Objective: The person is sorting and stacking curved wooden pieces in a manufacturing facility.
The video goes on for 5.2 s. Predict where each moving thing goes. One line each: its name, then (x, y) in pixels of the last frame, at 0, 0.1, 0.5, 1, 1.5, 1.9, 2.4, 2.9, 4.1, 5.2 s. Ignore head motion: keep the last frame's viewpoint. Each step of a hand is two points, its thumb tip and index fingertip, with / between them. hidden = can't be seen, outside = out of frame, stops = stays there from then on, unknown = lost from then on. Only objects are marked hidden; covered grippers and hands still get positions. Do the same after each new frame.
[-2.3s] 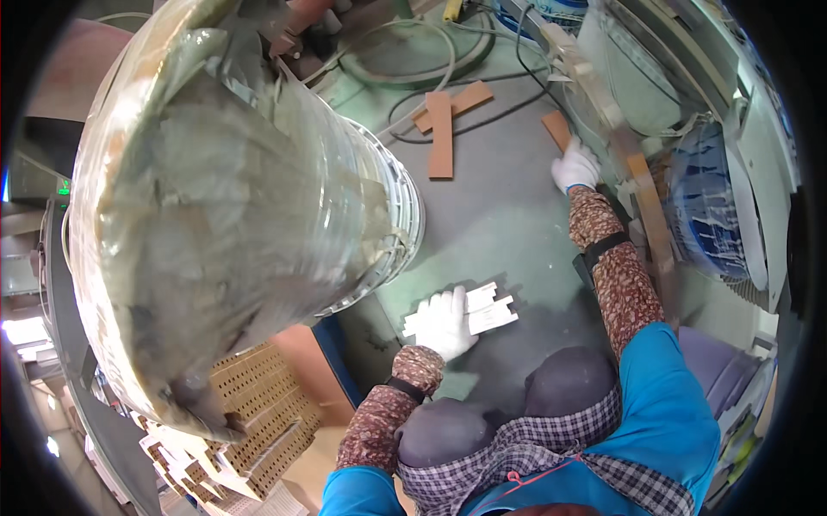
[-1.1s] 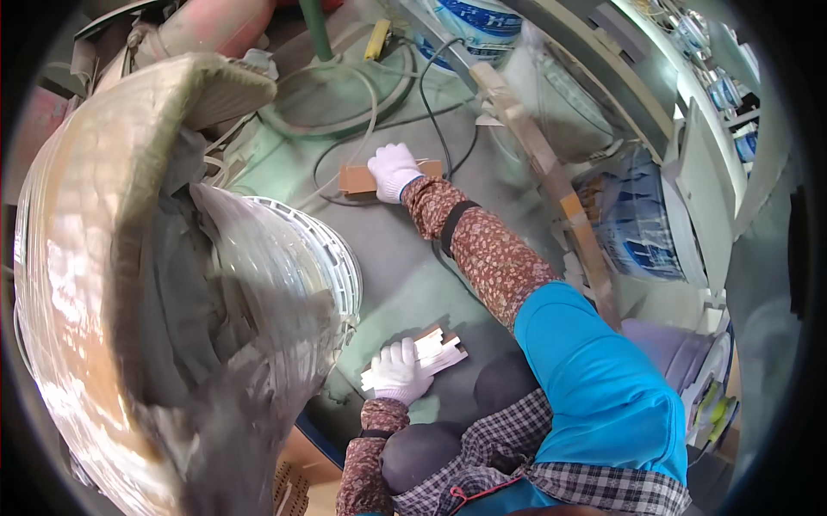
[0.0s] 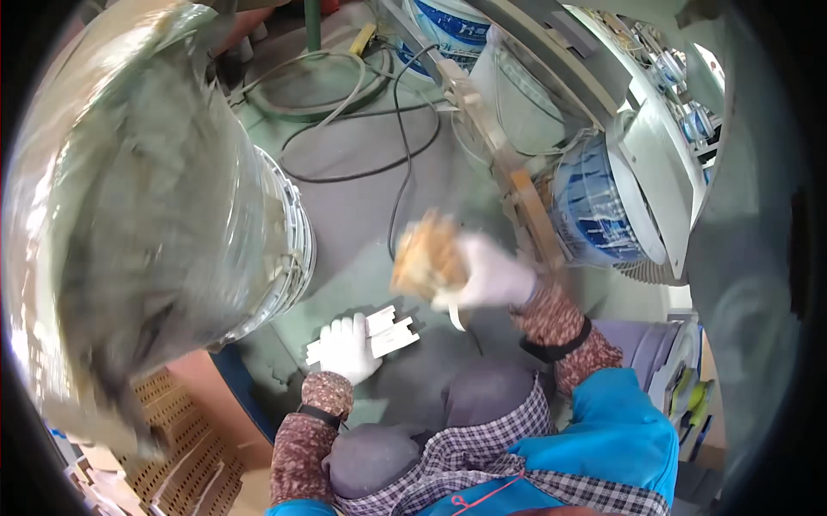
stack of white wooden strips: (370, 337) (368, 340) (373, 339) (388, 359) (387, 377) (386, 391) (386, 409) (396, 376) (397, 374) (389, 362)
bunch of brown wooden strips: (428, 258) (418, 313) (415, 291) (414, 297) (433, 312) (412, 343) (400, 369) (407, 332) (378, 324) (384, 331)
left hand: (372, 347)/(361, 320) (372, 352)/(360, 324) (374, 353)/(365, 317) (385, 372)/(383, 342) (395, 371)/(400, 349) (396, 384)/(401, 362) (388, 405)/(394, 378) (395, 382)/(387, 341) (390, 386)/(387, 345) (383, 375)/(357, 334)
right hand: (451, 277)/(440, 241) (437, 335)/(423, 301) (430, 313)/(420, 290) (408, 324)/(413, 290) (398, 346)/(395, 335) (425, 340)/(423, 334) (419, 372)/(409, 350) (438, 320)/(431, 302) (413, 303)/(411, 301) (411, 308)/(404, 281)

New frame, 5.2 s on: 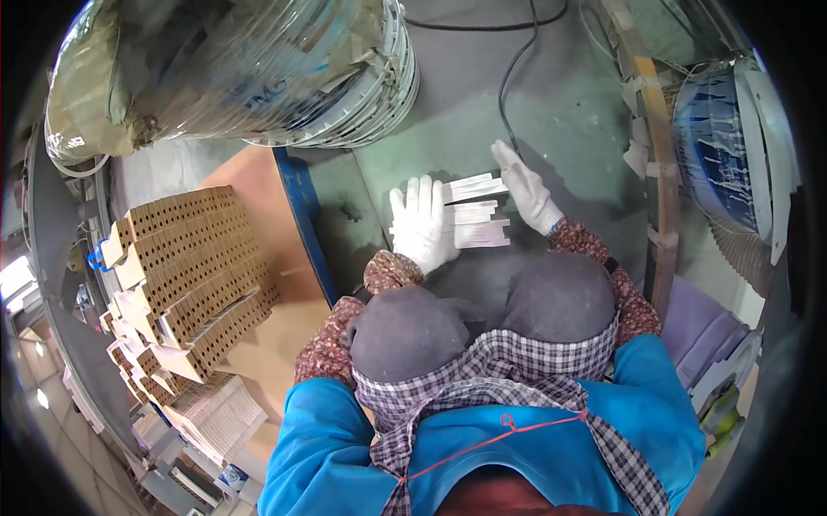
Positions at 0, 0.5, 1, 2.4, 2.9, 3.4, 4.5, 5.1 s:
stack of white wooden strips: (463, 223) (453, 215) (439, 214) hidden hidden hidden hidden hidden
left hand: (453, 236)/(438, 183) (440, 239)/(435, 182) (435, 239)/(433, 184) unknown
right hand: (501, 171)/(501, 143) (508, 206)/(511, 166) (456, 213)/(467, 167) unknown

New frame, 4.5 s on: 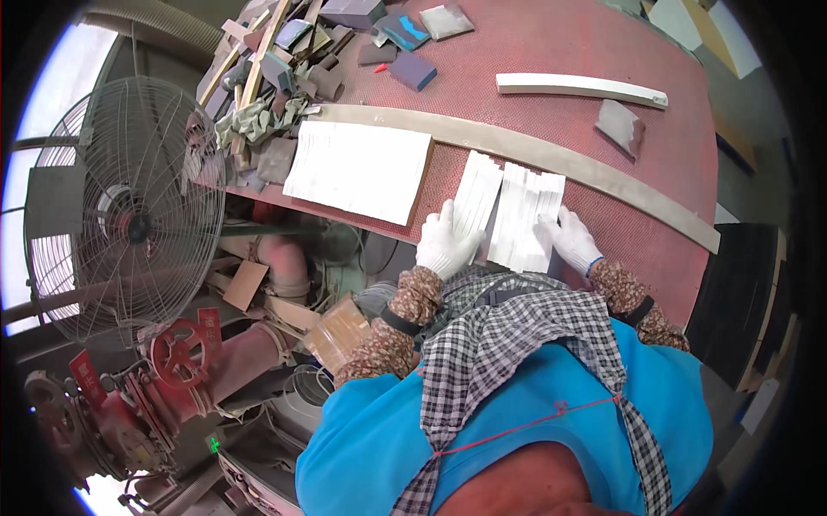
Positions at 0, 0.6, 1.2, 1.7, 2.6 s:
stack of white wooden strips: (526, 218) (485, 206) (485, 200) stops
small batch of white-edged brown wooden strips: (476, 196) (441, 191) stops
left hand: (477, 235)/(447, 203) (427, 249)/(423, 253) (413, 208)/(421, 209) (415, 220)/(434, 233) (435, 212)/(467, 204)
right hand: (542, 219)/(555, 216) (506, 204)/(516, 200) (507, 194)/(506, 201) (503, 205)/(506, 205) (497, 221)/(495, 205)

